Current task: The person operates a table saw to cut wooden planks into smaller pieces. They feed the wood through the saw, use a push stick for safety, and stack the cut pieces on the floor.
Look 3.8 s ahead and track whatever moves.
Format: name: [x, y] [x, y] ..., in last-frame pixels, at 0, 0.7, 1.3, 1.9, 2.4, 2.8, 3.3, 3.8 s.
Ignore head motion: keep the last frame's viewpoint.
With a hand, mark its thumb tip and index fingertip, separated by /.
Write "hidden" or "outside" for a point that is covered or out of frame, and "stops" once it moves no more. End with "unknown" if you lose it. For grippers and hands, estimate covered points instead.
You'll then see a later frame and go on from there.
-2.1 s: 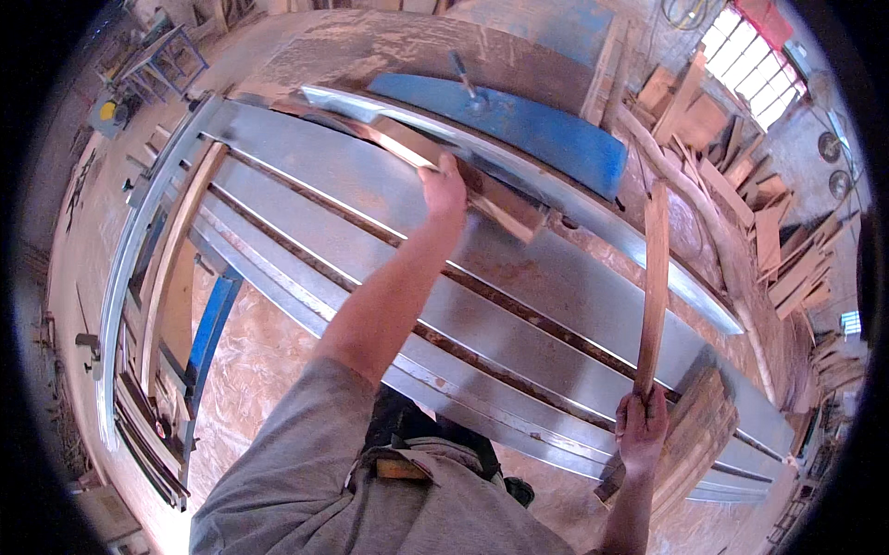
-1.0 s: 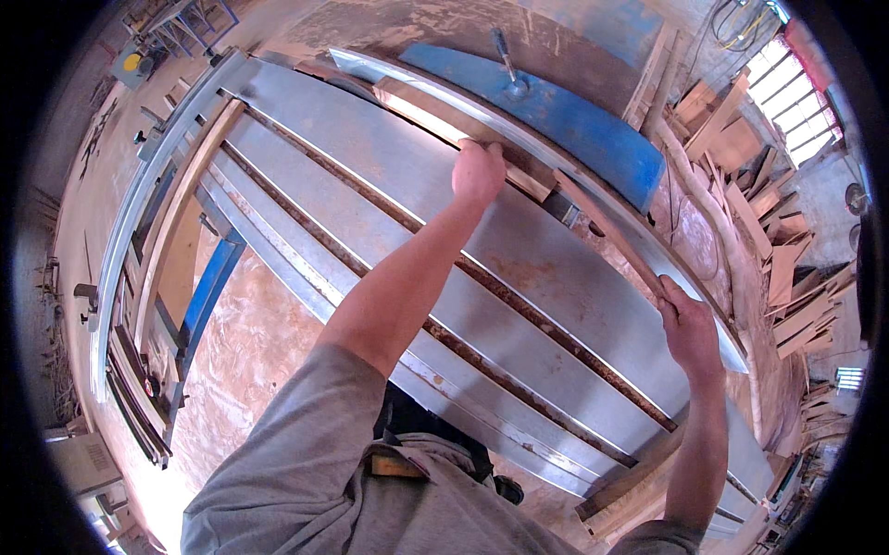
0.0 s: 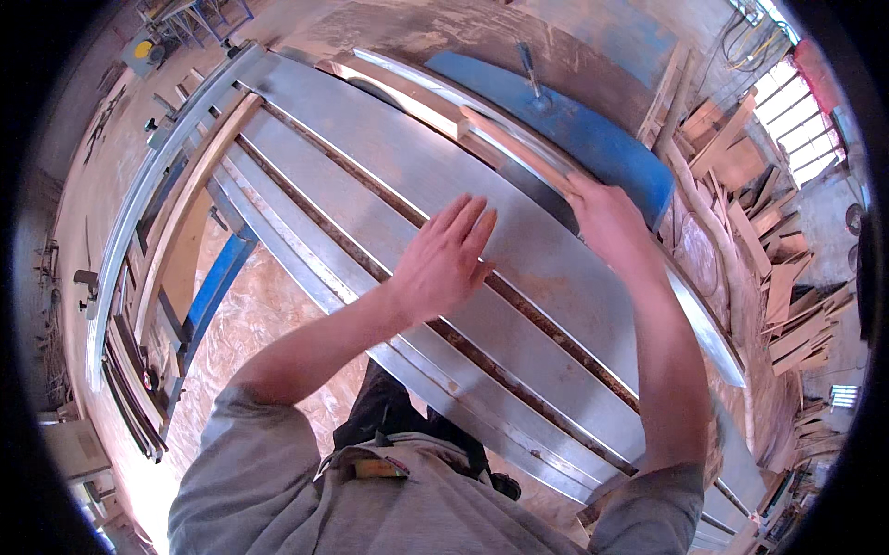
short wooden block: [403, 100] [298, 51] [319, 38] [366, 160] [608, 395] [642, 405] [637, 429] [631, 437]
thin wooden push stick: [521, 153] [353, 37] [452, 267] [485, 330] outside outside outside [697, 500]
left hand: [483, 263]/[488, 209] [271, 90]/[277, 64] [295, 37]/[298, 28] [361, 137]/[378, 154] [626, 395]/[621, 383] [651, 424]/[658, 390] [628, 438]/[645, 408] [630, 439]/[648, 408]
right hand: [574, 198]/[574, 188] [396, 71]/[407, 74] [435, 361]/[434, 368] [416, 421]/[418, 412] outside outside outside [660, 514]/[665, 510]

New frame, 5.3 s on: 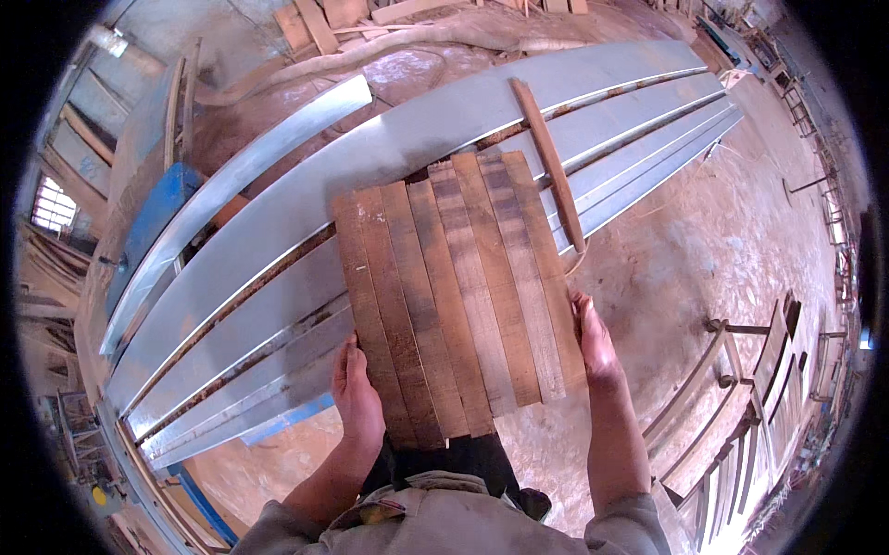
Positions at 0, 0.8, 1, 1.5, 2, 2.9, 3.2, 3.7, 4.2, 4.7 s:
short wooden block: [367, 326] [363, 389] [392, 409] [614, 488] [711, 507] [720, 496] [704, 493] [689, 515] [689, 515] [691, 529]
bundle of cut wooden blocks: [461, 294] [452, 335] [463, 361] [629, 429] [685, 506] [682, 519] [669, 513] [667, 524] [671, 519] [675, 531]
left hand: [355, 351]/[357, 331] [340, 376]/[374, 362] unknown
right hand: [584, 297]/[556, 291] [541, 331]/[519, 328] [528, 349]/[512, 340] [651, 446]/[629, 420] [667, 535]/[660, 520] [653, 549]/[651, 537] [645, 544]/[639, 528] [656, 537]/[652, 530] [665, 526]/[657, 516] [671, 540]/[667, 530]

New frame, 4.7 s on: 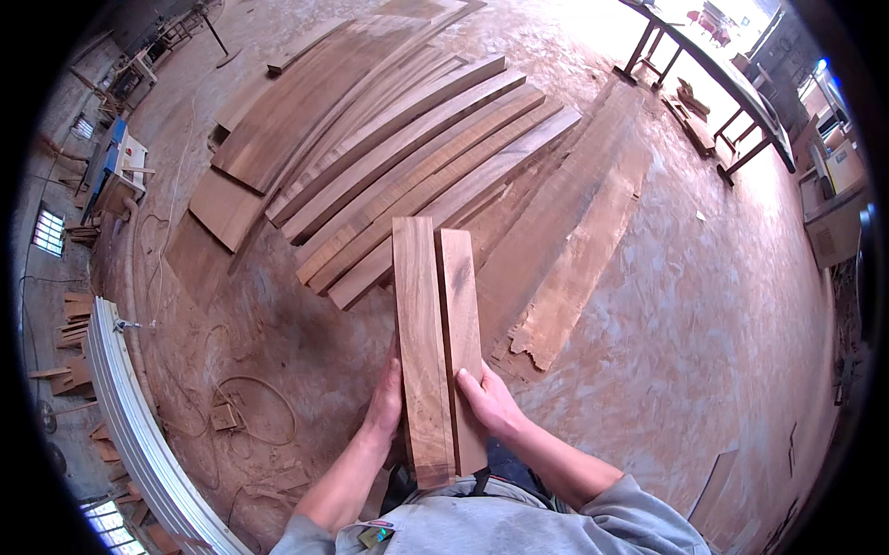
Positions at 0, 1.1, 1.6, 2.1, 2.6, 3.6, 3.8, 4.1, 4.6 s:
short wooden block: [421, 350] [414, 154] [413, 144] [413, 144] [413, 144] hidden hidden hidden hidden
bundle of cut wooden blocks: [450, 347] [432, 158] [435, 154] [435, 154] [435, 154] hidden hidden hidden hidden
left hand: [390, 355]/[413, 343] [397, 164]/[421, 174] [375, 272]/[357, 253] [331, 473]/[312, 449] outside [491, 525]/[485, 522] [500, 542]/[500, 543] [530, 553]/[533, 552] outside
right hand: [457, 367]/[460, 345] [440, 150]/[449, 157] [386, 297]/[373, 252] [330, 461]/[312, 438] [296, 530]/[302, 542] [399, 544]/[405, 543] outside outside [199, 517]/[185, 505]

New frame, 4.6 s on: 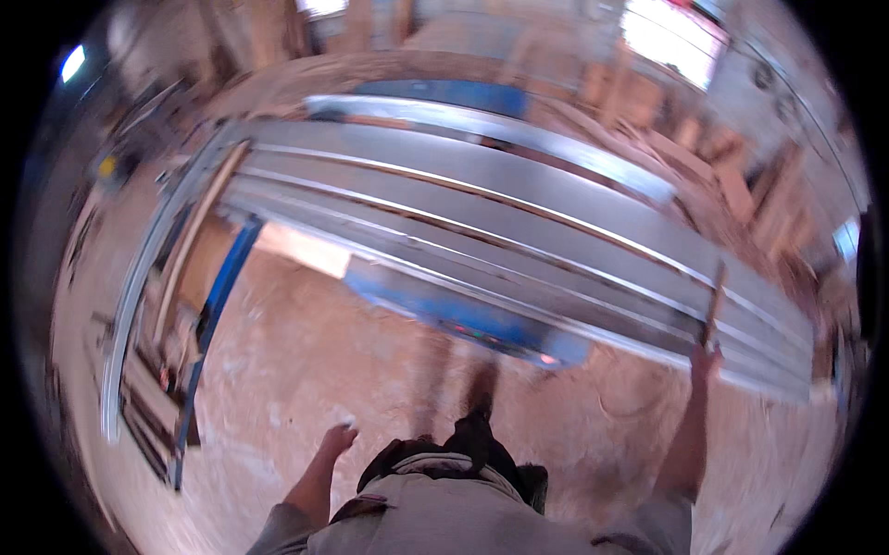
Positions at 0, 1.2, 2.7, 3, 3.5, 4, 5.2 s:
thin wooden push stick: [714, 308] [699, 266] [469, 233] [436, 224] [430, 223] [540, 244] [513, 191]
long pale wooden plank: [195, 229] [195, 229] [193, 243] [205, 269] [239, 265] [295, 243] [348, 212]
left hand: [356, 435]/[350, 429] [340, 371]/[336, 369] [183, 289]/[177, 279] [208, 303]/[210, 300] [236, 273]/[252, 278] [276, 238]/[296, 233] [338, 211]/[342, 213]
right hand: [697, 342]/[711, 338] [658, 306]/[661, 312] [482, 309]/[487, 316] [452, 287]/[458, 293] [447, 285]/[451, 286] [535, 311]/[537, 310] [516, 272]/[521, 265]

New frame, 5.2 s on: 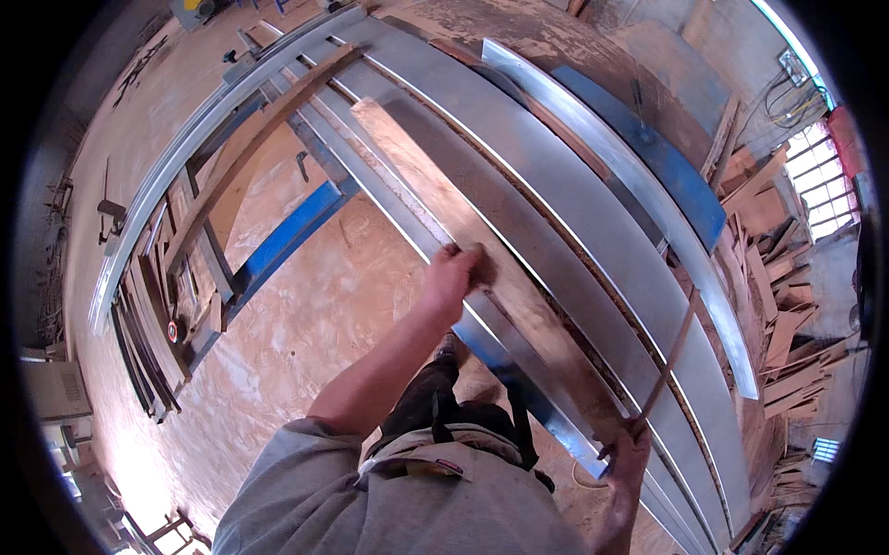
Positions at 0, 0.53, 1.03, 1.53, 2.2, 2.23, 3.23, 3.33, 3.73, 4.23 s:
thin wooden push stick: [671, 358] [710, 359] [685, 408] [703, 387] stops
long pale wooden plank: [493, 264] [556, 269] [584, 292] stops
blue rip fence with aluminium rail: [639, 160] [639, 160] [639, 160] [635, 177] [604, 178] [605, 179] [621, 179] [621, 179] [618, 178] [610, 177]
left hand: [478, 248]/[481, 250] [545, 291]/[527, 286] [623, 249]/[634, 238] [647, 268]/[639, 265] [646, 213]/[665, 189] [646, 213]/[665, 189] [653, 219]/[664, 198] [654, 218]/[666, 197] [649, 221]/[663, 196] [644, 211]/[668, 188]
right hand: [619, 429]/[626, 422] [676, 408]/[679, 410] [668, 457]/[676, 456] [740, 349]/[740, 342] [707, 226]/[693, 248] [707, 225]/[693, 249] [708, 228]/[707, 236] [708, 227]/[707, 236] [705, 230]/[709, 239] [684, 270]/[701, 259]

